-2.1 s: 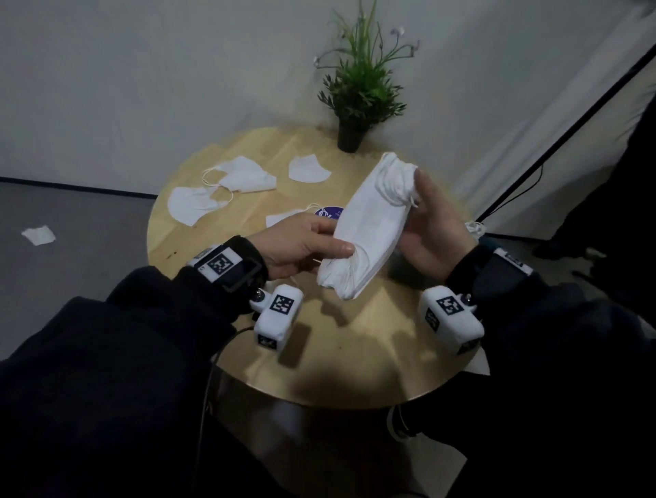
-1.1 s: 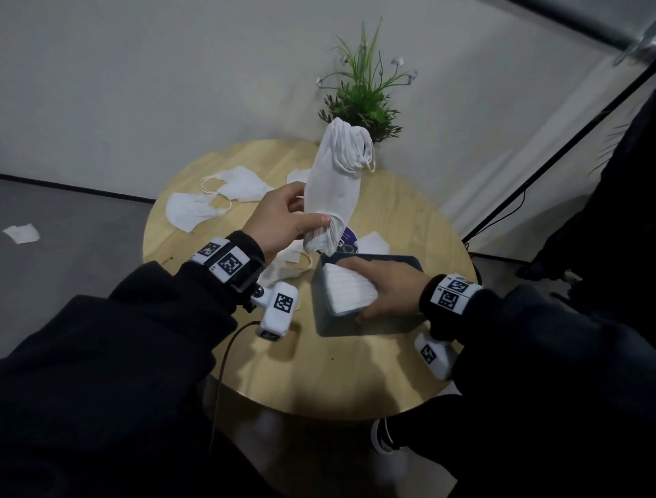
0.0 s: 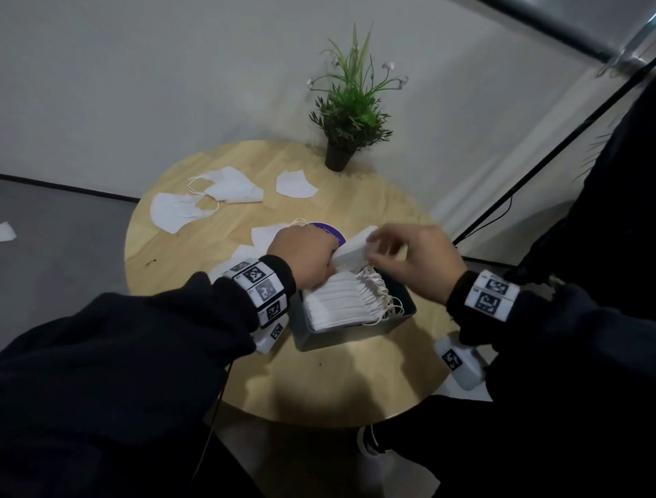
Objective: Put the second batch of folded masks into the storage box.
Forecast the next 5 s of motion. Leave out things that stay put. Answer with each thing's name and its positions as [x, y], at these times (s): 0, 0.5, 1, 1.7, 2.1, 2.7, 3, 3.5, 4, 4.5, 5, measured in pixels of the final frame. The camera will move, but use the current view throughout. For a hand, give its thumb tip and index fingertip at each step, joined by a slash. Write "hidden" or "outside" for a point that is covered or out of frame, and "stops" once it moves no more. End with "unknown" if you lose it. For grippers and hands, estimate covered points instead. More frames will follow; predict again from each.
stack of white folded masks: [352, 253] [350, 273] [350, 280] hidden hidden hidden hidden hidden hidden hidden hidden
dark blue storage box with masks: [352, 311] [352, 311] [352, 311] [413, 282] [422, 280] stops
white face mask: [367, 241] [367, 241] [367, 241] [367, 241] [367, 241] [319, 239] [312, 265] [315, 284] [322, 266] [345, 255] [343, 263]
white face mask: [266, 237] [266, 237] [266, 237] [266, 237] [273, 240] [279, 243] [273, 212] [313, 254] [333, 205] [360, 259] [364, 260]
left hand: [332, 263]/[319, 262] [329, 262]/[334, 269] [317, 267]/[321, 278] [365, 287]/[377, 264] [305, 234]/[312, 235] [254, 241]/[252, 240] [259, 212]/[259, 191] [285, 242]/[288, 235] [294, 211]/[292, 214] [342, 257]/[326, 265] [327, 254]/[317, 252]
right hand: [368, 256]/[368, 237] [367, 272]/[366, 267] [370, 284]/[363, 282] [451, 265]/[453, 265] [345, 250]/[346, 231] [318, 277]/[304, 271] [322, 293]/[308, 278] [323, 288]/[324, 292] [318, 263]/[316, 258] [330, 262]/[325, 261] [338, 262]/[336, 261]

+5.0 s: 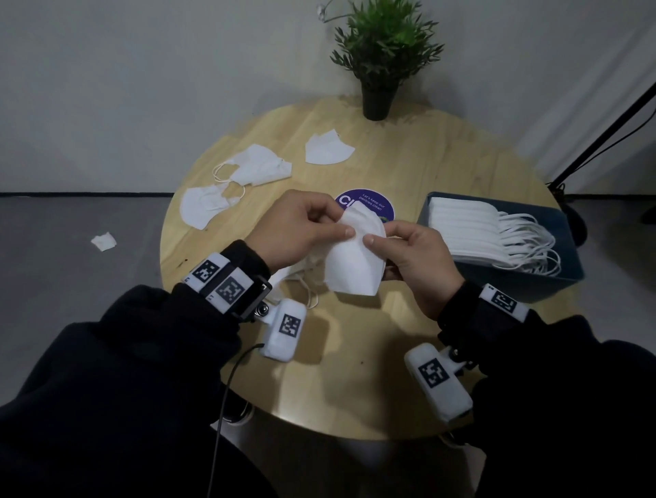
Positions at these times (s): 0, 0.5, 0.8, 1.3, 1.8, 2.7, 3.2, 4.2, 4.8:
white face mask: [365, 244] [357, 249] [355, 249] [358, 261] [358, 282] [369, 284] [363, 290] [358, 318] hidden
white face mask: [354, 256] [343, 256] [344, 255] [347, 266] [350, 283] [361, 282] [354, 290] [350, 317] [352, 330]
left hand: [350, 233]/[339, 232] [347, 228]/[337, 228] [345, 226]/[334, 227] [352, 248]/[336, 246] [323, 270]/[309, 281] [349, 284]/[347, 257] [353, 254]/[346, 256] [355, 279]/[345, 279] [317, 232]/[314, 232]
right hand: [366, 241]/[365, 239] [368, 240]/[359, 243] [369, 239]/[362, 247] [372, 251]/[366, 252] [381, 277]/[381, 278] [383, 277]/[382, 279] [382, 281]/[379, 274] [384, 323]/[378, 322] [374, 318]/[368, 316]

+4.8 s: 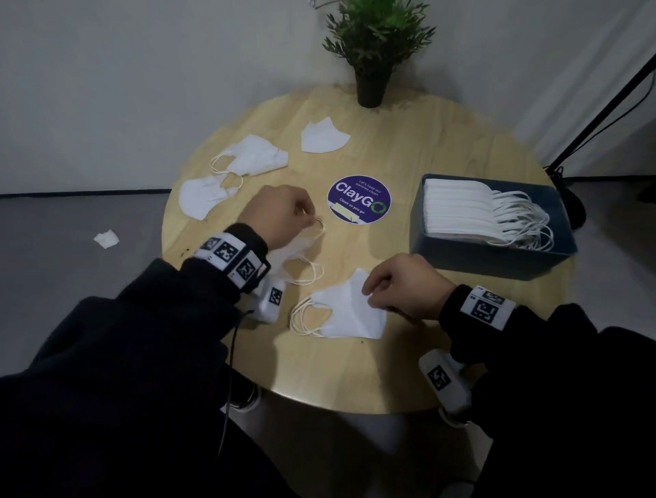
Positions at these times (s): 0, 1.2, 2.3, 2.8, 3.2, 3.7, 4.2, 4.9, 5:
white face mask: [294, 246] [328, 210] [356, 231] [356, 236] [352, 242] [351, 238] stops
white face mask: [284, 270] [284, 270] [275, 249] [272, 201] [327, 250] [341, 241] stops
left hand: [314, 217]/[310, 218] [316, 193]/[301, 181] [256, 246]/[238, 237] [253, 180]/[256, 182] [336, 239]/[337, 208] [326, 218]/[328, 196] [327, 207]/[328, 206] [326, 214]/[327, 204] [325, 213]/[326, 203]
right hand: [372, 299]/[366, 297] [348, 226]/[366, 212] [361, 220]/[359, 220] [363, 224]/[361, 225] [358, 214]/[348, 217] [358, 229]/[352, 213] [361, 224]/[361, 224] stops

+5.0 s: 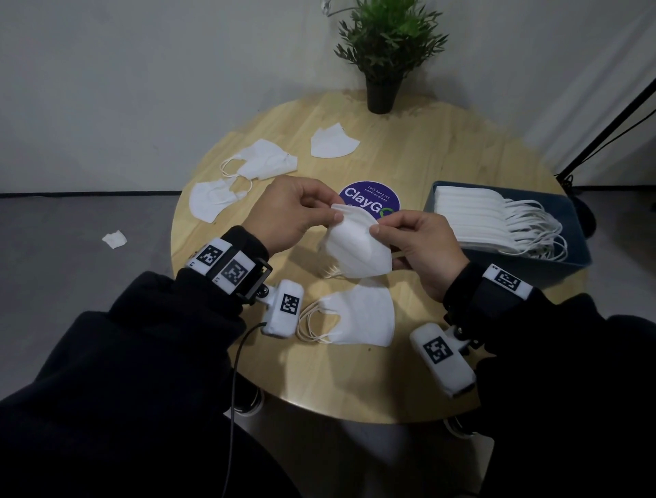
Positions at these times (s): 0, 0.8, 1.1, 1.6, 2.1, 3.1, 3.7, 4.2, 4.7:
white face mask: [366, 242] [365, 304] [363, 311] hidden hidden hidden hidden hidden hidden
white face mask: [357, 243] [359, 303] [358, 309] [359, 313] stops
white face mask: [211, 199] [211, 199] [211, 199] [211, 199] [211, 199] [349, 212] [374, 199] [397, 193] [365, 206]
white face mask: [265, 160] [265, 160] [265, 160] [265, 160] [265, 160] [265, 160] [306, 192] [286, 201] [277, 264]
left hand: [337, 218]/[338, 209] [318, 305]/[321, 282] [319, 311]/[318, 292] [327, 304]/[320, 291] [310, 229]/[314, 224] [313, 160]/[308, 167] [299, 190]/[287, 203] [267, 187]/[271, 198] [283, 258]/[277, 244]
right hand: [373, 229]/[373, 230] [393, 295]/[396, 293] [390, 305]/[393, 296] [387, 299]/[397, 285] [362, 268]/[367, 266] [362, 230]/[355, 217] [376, 205]/[373, 204] [402, 193]/[397, 197] [388, 206]/[380, 198]

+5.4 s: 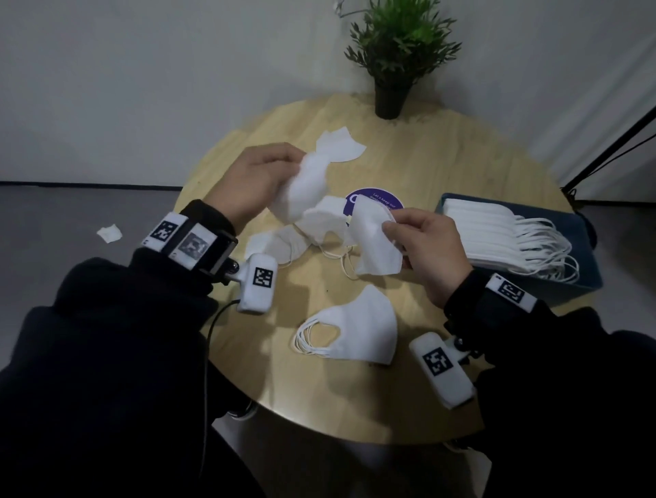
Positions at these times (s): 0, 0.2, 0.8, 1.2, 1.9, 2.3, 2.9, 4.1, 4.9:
white face mask: [375, 238] [382, 245] [375, 262] [370, 254] [363, 251] [363, 249] [368, 251] [365, 326] hidden
white face mask: [303, 187] [333, 250] [337, 226] [353, 246] [354, 249] [356, 247] [360, 252] [362, 328] [362, 330]
left hand: [294, 170]/[310, 171] [356, 220]/[358, 218] [321, 206]/[346, 199] [350, 229]/[354, 204] [343, 225]/[343, 216] [341, 219]/[343, 215] [344, 231]/[345, 224] [319, 322]/[319, 306] [259, 241]/[258, 221]
right hand: [386, 229]/[376, 226] [385, 228]/[377, 230] [382, 228]/[374, 232] [376, 228]/[366, 229] [374, 239]/[363, 225] [373, 238]/[366, 236] [380, 238]/[373, 239] [391, 321]/[394, 300] [366, 281]/[371, 284]

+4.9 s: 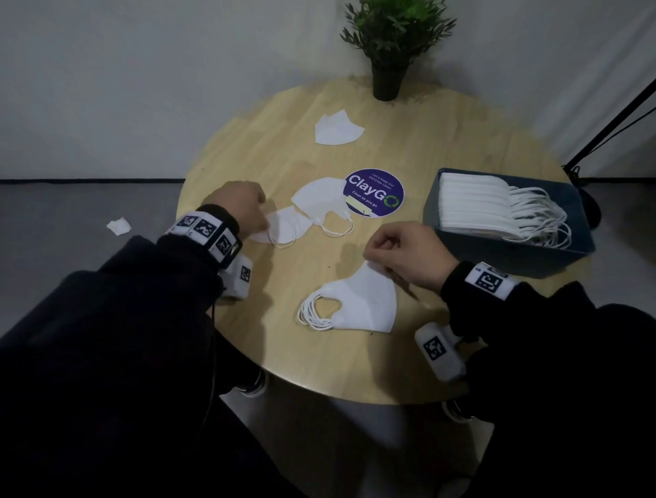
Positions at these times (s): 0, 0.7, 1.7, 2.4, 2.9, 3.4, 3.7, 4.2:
white face mask: [322, 198] [322, 198] [322, 198] [329, 191] [355, 190] [380, 194] [375, 204] [353, 230]
white face mask: [281, 226] [364, 205] [366, 197] [371, 207] [377, 210] [392, 196] [385, 208] [364, 225]
left hand: [262, 222]/[261, 204] [343, 210]/[342, 217] [336, 193]/[345, 194] [306, 204]/[302, 203] [346, 204]/[364, 181] [360, 246]/[377, 248] [355, 204]/[357, 184] [356, 212]/[342, 217]
right hand: [366, 255]/[370, 258] [366, 212]/[369, 221] [393, 196]/[380, 206] [379, 204]/[373, 207] [396, 209]/[384, 207] [389, 192]/[375, 208] [376, 222]/[371, 207] [372, 216]/[363, 221]

